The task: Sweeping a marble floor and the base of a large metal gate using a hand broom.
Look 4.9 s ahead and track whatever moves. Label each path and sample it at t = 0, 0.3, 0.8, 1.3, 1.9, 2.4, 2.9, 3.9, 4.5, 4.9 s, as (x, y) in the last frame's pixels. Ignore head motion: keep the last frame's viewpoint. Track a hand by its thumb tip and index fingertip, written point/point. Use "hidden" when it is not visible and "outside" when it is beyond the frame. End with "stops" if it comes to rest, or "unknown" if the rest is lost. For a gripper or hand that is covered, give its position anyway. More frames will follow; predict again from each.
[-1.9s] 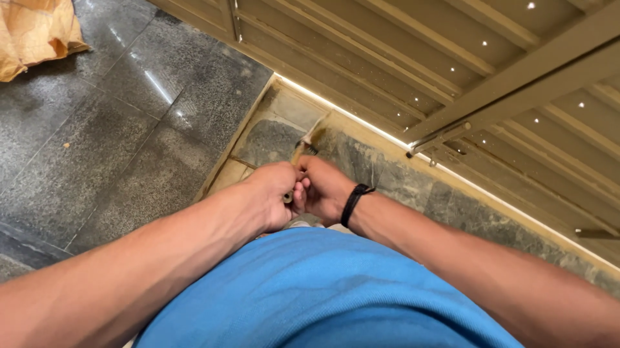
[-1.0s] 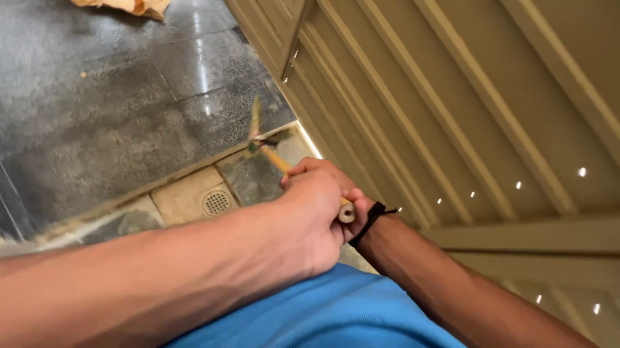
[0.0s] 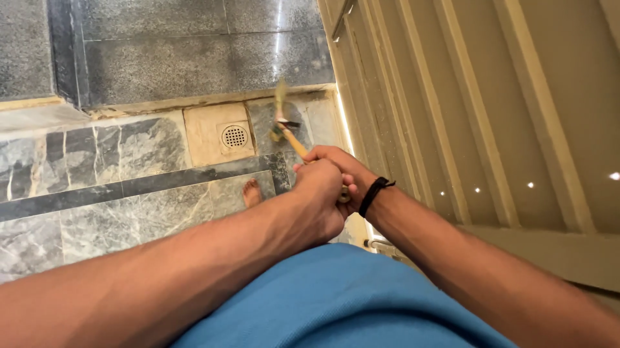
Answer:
straw broom with wooden handle: (290, 135) (255, 120) (286, 104) (274, 103) (330, 111) (338, 118) (350, 132) (366, 117) (362, 117) (356, 124)
left hand: (329, 173)/(338, 170) (316, 147)/(326, 148) (317, 136)/(325, 138) (316, 130)/(328, 141) (376, 147)/(382, 150) (388, 149)/(395, 154) (395, 152)/(421, 165) (399, 151)/(410, 163) (376, 143)/(386, 154) (402, 164)/(406, 171)
right hand: (308, 156)/(300, 169) (285, 132)/(281, 144) (303, 123)/(299, 132) (305, 117)/(288, 129) (351, 129)/(333, 138) (369, 134)/(356, 141) (369, 145)/(360, 159) (385, 142)/(369, 151) (368, 135)/(369, 145) (387, 148)/(361, 157)

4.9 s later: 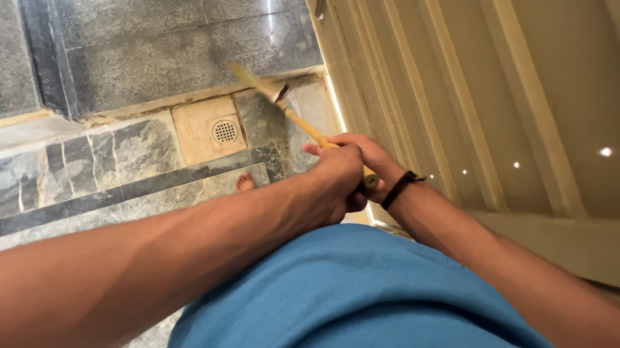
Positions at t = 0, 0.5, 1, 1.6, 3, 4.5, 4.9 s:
straw broom with wooden handle: (294, 116) (316, 117) (307, 124) (324, 115) (334, 99) (329, 110) (339, 103)
left hand: (349, 154)/(357, 161) (352, 154)/(358, 165) (354, 159)/(357, 164) (357, 150)/(363, 160) (356, 133)/(368, 150) (363, 135)/(372, 142) (372, 134)/(378, 148)
right hand: (331, 138)/(307, 151) (340, 139)/(316, 145) (339, 143)/(315, 152) (346, 136)/(321, 144) (353, 125)/(345, 131) (357, 125)/(356, 136) (358, 124)/(343, 133)

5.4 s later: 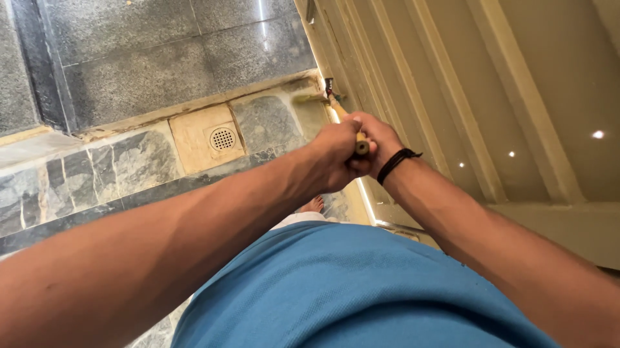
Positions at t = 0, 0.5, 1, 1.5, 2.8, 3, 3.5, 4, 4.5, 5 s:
straw broom with wooden handle: (333, 102) (278, 130) (104, 231) (119, 263) (87, 267) (119, 258) (57, 273) (106, 238) outside outside
left hand: (356, 120)/(367, 133) (336, 155)/(341, 162) (200, 237)/(205, 238) (153, 297)/(162, 290) (132, 296)/(139, 289) (122, 295)/(129, 296) (114, 299)/(131, 300) (146, 299)/(160, 289) (103, 314)/(110, 307) outside
right hand: (350, 116)/(354, 129) (304, 142)/(290, 158) (156, 250)/(149, 266) (133, 300)/(131, 310) (109, 294)/(108, 304) (111, 292)/(99, 301) (104, 295)/(106, 316) (117, 296)/(117, 303) (86, 328)/(96, 332) outside

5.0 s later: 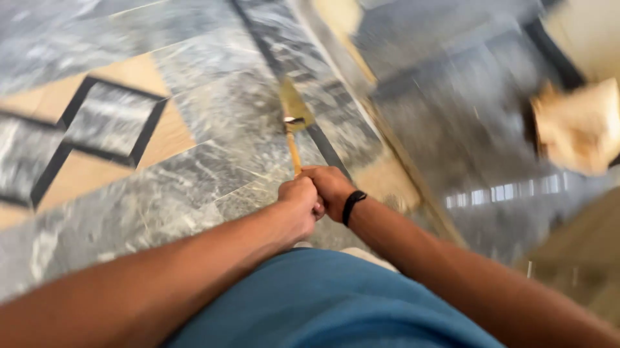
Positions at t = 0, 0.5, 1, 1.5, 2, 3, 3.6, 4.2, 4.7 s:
straw broom with wooden handle: (292, 133) (132, 176) (159, 60) (109, 6) outside outside outside outside outside
left hand: (306, 181)/(314, 183) (215, 166)/(221, 161) (203, 90)/(206, 87) (199, 16)/(211, 14) outside outside outside outside outside
right hand: (299, 174)/(294, 177) (195, 170)/(211, 178) (193, 91)/(191, 97) (182, 6)/(175, 19) outside outside outside outside outside

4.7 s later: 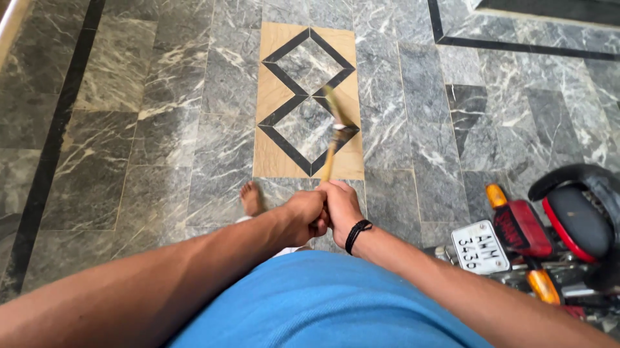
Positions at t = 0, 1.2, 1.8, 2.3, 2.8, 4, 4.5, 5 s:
straw broom with wooden handle: (336, 138) outside outside outside outside outside outside outside
ribbed metal gate door: hidden hidden hidden (8, 1) (8, 1) (8, 1) (8, 1) outside
left hand: (325, 198)/(327, 206) (228, 10)/(223, 10) outside outside outside outside outside outside
right hand: (321, 187)/(320, 191) outside/(218, 3) outside outside outside outside outside outside

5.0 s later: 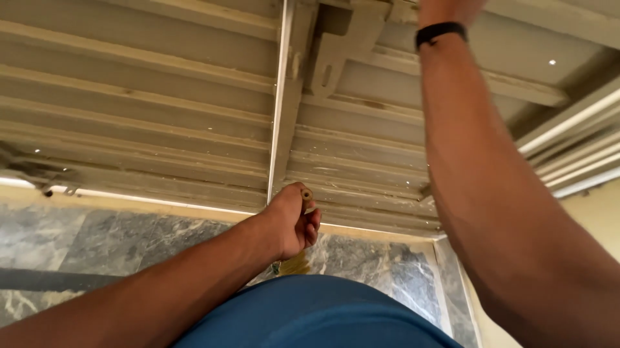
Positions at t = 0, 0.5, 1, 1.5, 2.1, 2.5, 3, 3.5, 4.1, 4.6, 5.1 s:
straw broom with wooden handle: (299, 232) (290, 243) (261, 288) (94, 324) outside outside outside outside outside outside outside
ribbed metal gate door: (378, 111) (383, 115) (379, 148) (379, 148) (379, 148) hidden hidden hidden hidden hidden hidden
left hand: (306, 191)/(309, 204) (288, 200)/(300, 212) (267, 297)/(268, 299) outside outside outside outside outside outside outside outside
right hand: (370, 19)/(366, 23) (349, 85)/(343, 99) (282, 249)/(288, 270) (95, 347)/outside outside outside outside outside outside outside outside

